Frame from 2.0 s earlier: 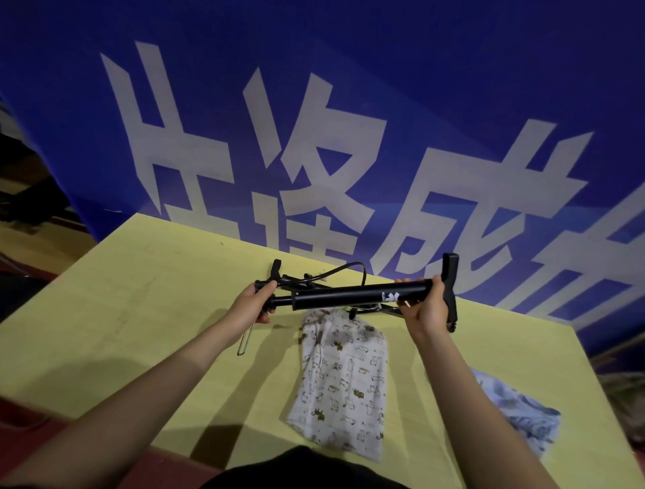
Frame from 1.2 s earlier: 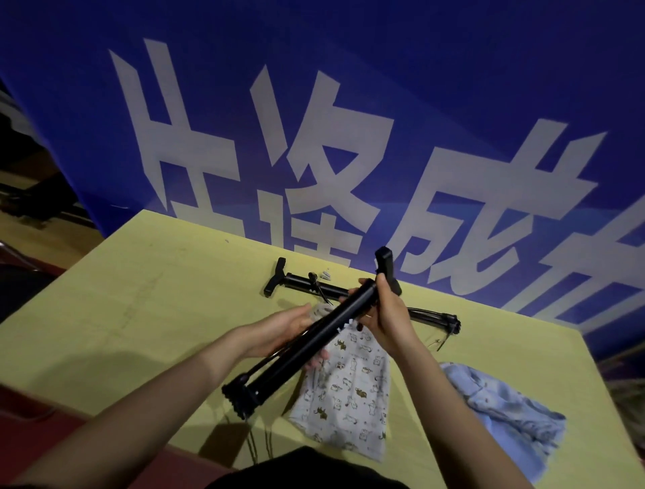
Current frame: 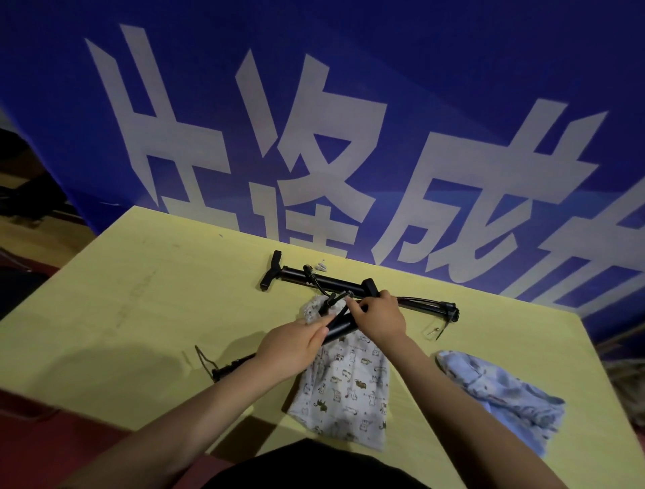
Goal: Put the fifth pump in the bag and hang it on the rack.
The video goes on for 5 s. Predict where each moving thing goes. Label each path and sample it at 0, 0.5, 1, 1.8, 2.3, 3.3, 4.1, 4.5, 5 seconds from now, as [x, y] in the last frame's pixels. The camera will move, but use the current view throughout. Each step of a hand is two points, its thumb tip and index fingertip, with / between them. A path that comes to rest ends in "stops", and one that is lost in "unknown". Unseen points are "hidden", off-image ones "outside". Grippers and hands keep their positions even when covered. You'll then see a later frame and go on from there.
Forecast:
black hand pump with white logo: [321, 335] [305, 353] [311, 355] [318, 349] [313, 358] [312, 370] [428, 393] [482, 347] [519, 342]
left hand: [326, 324]/[336, 309] [318, 319]/[323, 338] [323, 319]/[331, 353] [344, 313]/[354, 338] [335, 326]/[347, 353] [369, 301]/[366, 323] [468, 296]/[454, 306] [420, 342]/[413, 358] [446, 346]/[445, 356]
right hand: [348, 297]/[357, 314] [345, 297]/[359, 308] [372, 257]/[368, 268] [393, 270]/[399, 279] [396, 277]/[401, 287] [400, 278]/[398, 282] [495, 321]/[482, 320] [574, 318]/[561, 314] [612, 322]/[597, 315]

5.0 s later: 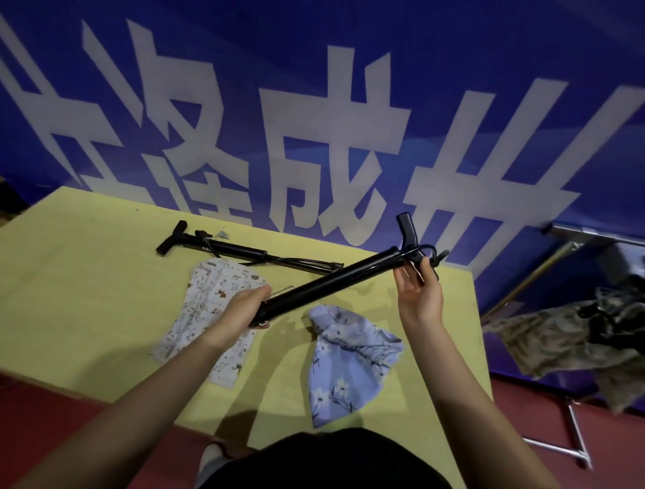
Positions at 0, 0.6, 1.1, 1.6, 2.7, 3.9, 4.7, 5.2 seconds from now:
black hand pump with white logo: [338, 281] [410, 288] [440, 284] [452, 292] [392, 299] [330, 285] [300, 293] [301, 288]
blue floral drawstring bag: [350, 360] [350, 360] [346, 363] [348, 351] [347, 316] [317, 323] [303, 342] [302, 338]
left hand: [270, 287]/[277, 298] [344, 298]/[347, 312] [318, 303]/[316, 316] [336, 311]/[338, 306] [354, 264]/[368, 271] [313, 234]/[323, 246] [265, 248]/[280, 253] [275, 249]/[281, 251]
right hand: [419, 259]/[411, 254] [381, 291]/[368, 293] [404, 292]/[400, 291] [411, 298]/[410, 295] [380, 291]/[378, 288] [349, 306]/[346, 317] [335, 321]/[345, 326] [366, 265]/[374, 270]

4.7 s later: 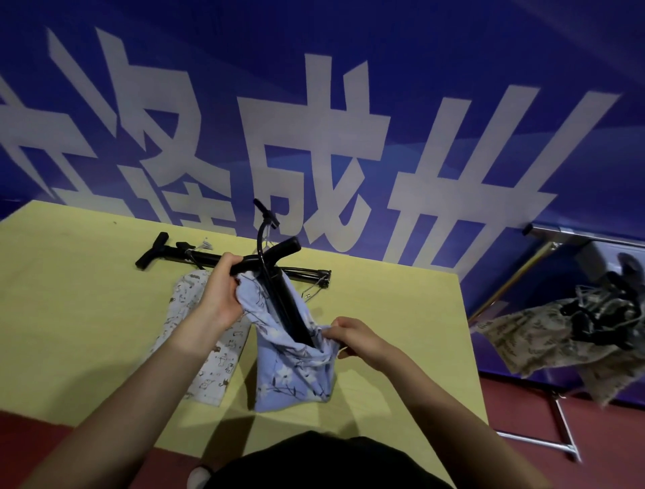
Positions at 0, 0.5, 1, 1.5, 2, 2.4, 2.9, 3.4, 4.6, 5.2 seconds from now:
black hand pump with white logo: [285, 305] [286, 299] [305, 295] [316, 293] [330, 289] [327, 275] [323, 281] [318, 280] [324, 276] [296, 256]
blue floral drawstring bag: [290, 355] [289, 351] [296, 348] [297, 345] [304, 336] [295, 306] [301, 321] [295, 319] [326, 314] [268, 301]
left hand: [248, 259]/[263, 264] [258, 260]/[264, 263] [283, 261]/[282, 261] [279, 290]/[281, 275] [261, 291]/[261, 298] [268, 241]/[285, 235] [270, 256]/[286, 243] [276, 254]/[287, 236] [305, 268]/[308, 231] [292, 216]/[304, 224]
right hand: [322, 331]/[333, 336] [351, 274]/[360, 278] [343, 233]/[334, 228] [337, 254]/[341, 262] [347, 252]/[351, 254] [346, 251]/[348, 249] [336, 261]/[339, 259] [335, 256]/[336, 256] [338, 248]/[339, 260] [315, 181]/[299, 177]

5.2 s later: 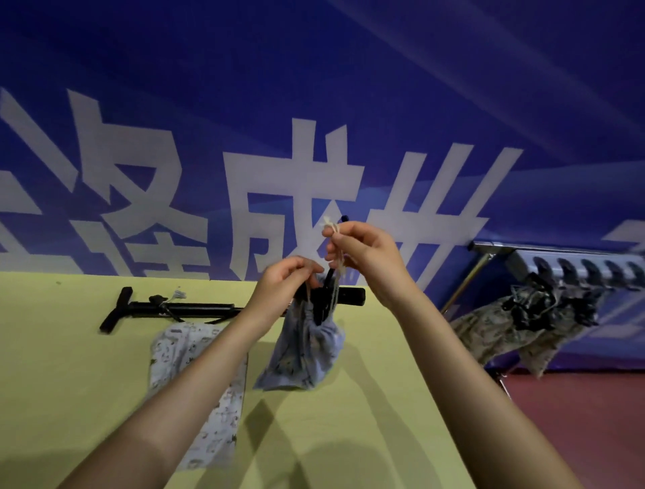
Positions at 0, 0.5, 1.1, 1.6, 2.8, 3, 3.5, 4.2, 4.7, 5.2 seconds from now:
black hand pump with white logo: [322, 302] [349, 304] [511, 326] [639, 334] outside outside outside outside outside [638, 312]
blue floral drawstring bag: [304, 348] [315, 348] [469, 358] [603, 320] [625, 371] outside outside outside outside [640, 323]
left hand: [308, 266]/[323, 272] [350, 265]/[366, 269] [498, 269]/[502, 285] [609, 281]/[618, 295] [631, 296]/[644, 305] [634, 298]/outside outside outside [636, 285]/[629, 285] [617, 302]/[612, 301]
right hand: [335, 237]/[323, 235] [368, 225]/[362, 231] [522, 270]/[532, 263] [602, 302]/[590, 304] [635, 331]/[643, 335] outside/[637, 325] outside outside [628, 313]/[617, 312] [620, 317]/[618, 321]

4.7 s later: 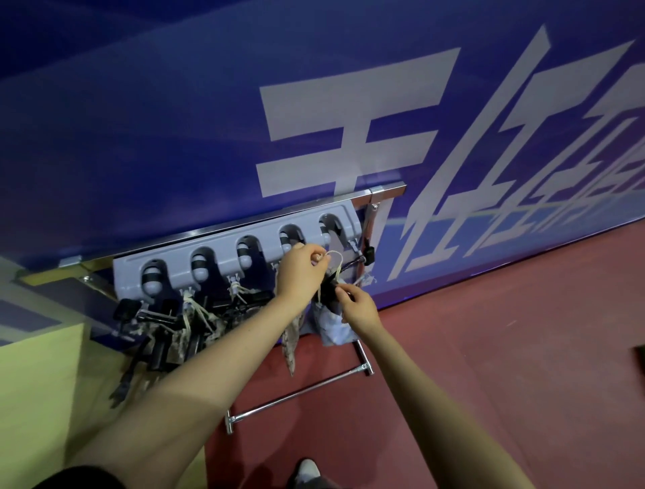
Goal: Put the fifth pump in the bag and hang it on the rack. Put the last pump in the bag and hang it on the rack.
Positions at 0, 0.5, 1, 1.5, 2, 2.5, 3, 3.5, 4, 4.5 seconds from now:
black hand pump with white logo: [331, 293] [328, 296] [329, 296] [324, 301] [321, 290] [300, 315] hidden hidden hidden hidden
blue floral drawstring bag: [334, 325] [328, 314] [339, 335] [332, 335] [322, 314] [292, 349] hidden hidden hidden hidden
left hand: [327, 254]/[325, 253] [310, 285]/[314, 279] [318, 291]/[327, 294] [313, 300]/[316, 300] [308, 307]/[317, 308] [175, 328]/[189, 346] outside outside outside outside
right hand: [338, 290]/[333, 288] [335, 295]/[335, 300] [331, 285]/[332, 283] [330, 296]/[337, 294] [335, 298]/[347, 290] [229, 323]/[222, 340] outside outside outside outside

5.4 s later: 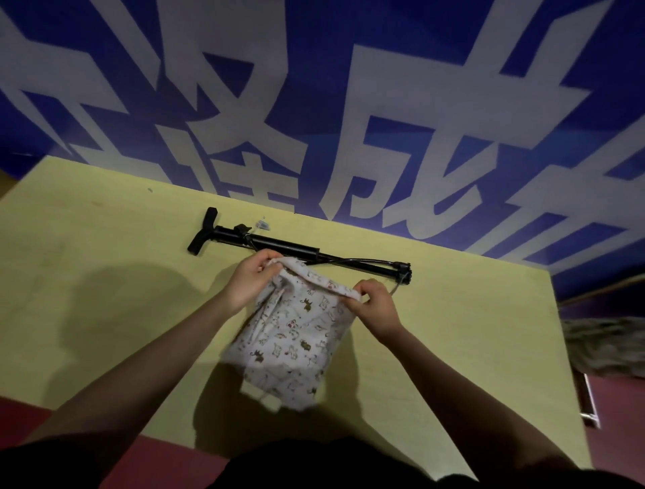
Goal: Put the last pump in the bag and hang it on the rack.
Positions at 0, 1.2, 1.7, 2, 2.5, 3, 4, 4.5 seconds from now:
white patterned drawstring bag: [294, 331] [297, 353] [315, 349] [311, 322] [312, 314] [304, 302] [303, 312] [305, 311]
left hand: [280, 263]/[284, 257] [314, 327]/[330, 331] [329, 304]/[341, 313] [289, 280]/[307, 285] [289, 267]/[300, 277] [266, 254]/[284, 271] [297, 270]/[313, 278] [301, 271]/[318, 280]
right hand: [339, 294]/[353, 300] [331, 341]/[327, 349] [339, 320]/[335, 328] [349, 311]/[333, 307] [342, 310]/[356, 278] [355, 288]/[346, 288] [385, 300]/[375, 286] [377, 304]/[385, 303]

